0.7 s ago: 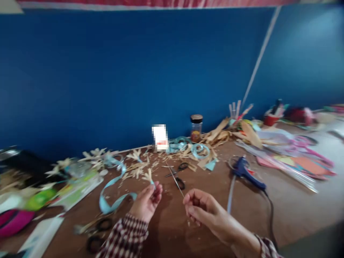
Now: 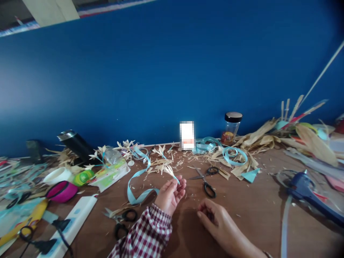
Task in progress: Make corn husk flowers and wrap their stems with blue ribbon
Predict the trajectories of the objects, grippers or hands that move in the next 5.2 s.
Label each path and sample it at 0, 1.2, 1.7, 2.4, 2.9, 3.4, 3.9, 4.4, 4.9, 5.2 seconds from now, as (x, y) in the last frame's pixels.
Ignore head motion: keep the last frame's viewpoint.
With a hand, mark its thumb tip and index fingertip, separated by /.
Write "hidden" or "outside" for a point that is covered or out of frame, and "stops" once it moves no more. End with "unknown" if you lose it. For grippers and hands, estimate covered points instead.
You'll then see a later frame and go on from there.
corn husk flower with blue base: (171, 173) (175, 175) (164, 172) (163, 170) (169, 172) (174, 176) (174, 179) (176, 179) stops
thin wire stem: hidden hidden (182, 191) (183, 194) (184, 196) (189, 199) (191, 201) stops
left hand: (178, 180)/(179, 177) (180, 184)/(179, 186) (167, 178)/(170, 174) (167, 177)/(169, 174) (175, 180)/(174, 177) (180, 184)/(180, 183) (180, 184)/(181, 185) (182, 184)/(180, 187) (182, 184)/(180, 188) (182, 185)/(182, 186)
right hand: (199, 213)/(199, 215) (199, 210)/(200, 214) (199, 219)/(198, 222) (198, 222)/(196, 223) (196, 218)/(196, 220) (197, 212)/(199, 219) (198, 211)/(199, 217) (200, 212)/(200, 219) stops

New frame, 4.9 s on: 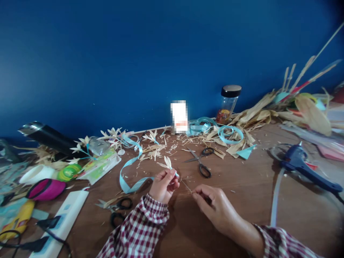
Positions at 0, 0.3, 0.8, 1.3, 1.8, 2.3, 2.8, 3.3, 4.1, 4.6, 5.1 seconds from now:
corn husk flower with blue base: (169, 166) (170, 164) (171, 164) (171, 165) (171, 164) (172, 165) (173, 166) (174, 168) (177, 169) (178, 169) (178, 166)
left hand: (175, 170)/(174, 174) (176, 171)/(176, 171) (175, 170)/(177, 170) (176, 171)/(177, 170) (176, 171)/(177, 170) (178, 171)/(178, 174) (181, 172)/(180, 175) (182, 173)/(182, 179) (185, 176)/(184, 183) (185, 176)/(184, 184) (182, 176)/(187, 176)

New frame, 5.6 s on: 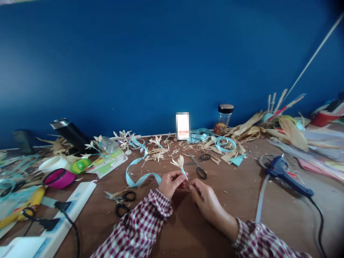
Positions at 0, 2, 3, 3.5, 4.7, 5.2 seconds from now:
corn husk flower with blue base: (181, 165) (164, 157) (161, 159) (162, 157) (167, 159) (168, 159)
corn husk flower with blue base: hidden (156, 139) (160, 139) (161, 139) (174, 158) (175, 157)
left hand: (185, 175)/(187, 175) (169, 164)/(172, 171) (165, 162)/(171, 167) (166, 163)/(171, 163) (172, 165)/(175, 166) (173, 166)/(177, 164)
right hand: (191, 186)/(192, 193) (184, 162)/(184, 164) unknown

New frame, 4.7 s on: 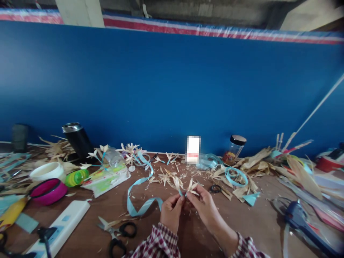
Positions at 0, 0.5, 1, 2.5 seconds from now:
left hand: (185, 195)/(186, 196) (185, 197)/(188, 194) (187, 198)/(189, 196) (187, 197)/(187, 204)

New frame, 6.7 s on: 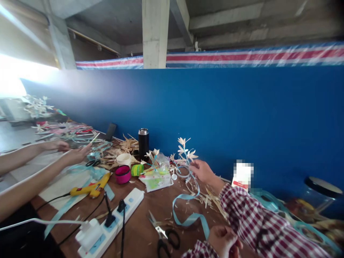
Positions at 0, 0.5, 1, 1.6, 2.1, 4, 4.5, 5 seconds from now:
corn husk flower with blue base: hidden (227, 213) (226, 209) (224, 207) (222, 206) (221, 205) (223, 207) (226, 206)
branched sprig of husk flowers: (185, 152) (194, 148) (207, 159) (205, 155) (203, 157) (187, 172) stops
light blue ribbon strip: (176, 209) (176, 209) (176, 209) (176, 209) (176, 209) (177, 207) (179, 202) (204, 201)
left hand: (237, 225)/(236, 240) (232, 225)/(235, 229) (234, 222)/(235, 224) (231, 219)/(233, 224) (229, 218)/(232, 221) (226, 216)/(230, 220) (231, 219)/(233, 221) (233, 221)/(230, 219)
right hand: (189, 167)/(190, 167) (198, 164)/(199, 163) (209, 174)/(211, 176) (208, 168)/(208, 170) (206, 171)/(207, 173) (201, 183)/(201, 180) (214, 172)/(214, 175) (283, 182)/(282, 185)

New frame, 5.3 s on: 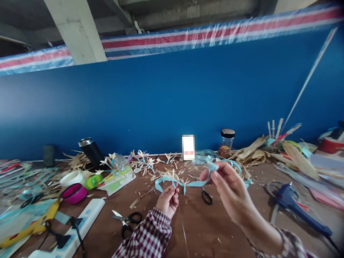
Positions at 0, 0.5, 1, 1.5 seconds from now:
corn husk flower with blue base: (173, 178) (166, 192) (170, 220) (180, 225)
thin wire stem: (183, 226) (179, 244) outside outside
light blue ribbon strip: (160, 181) (191, 191) (189, 212) (182, 211)
left hand: (176, 187)/(176, 185) (172, 209)/(172, 202) (177, 243)/(174, 233) (183, 247)/(180, 246)
right hand: (213, 171)/(212, 172) (203, 216)/(201, 216) (205, 228)/(203, 233) (204, 228)/(203, 235)

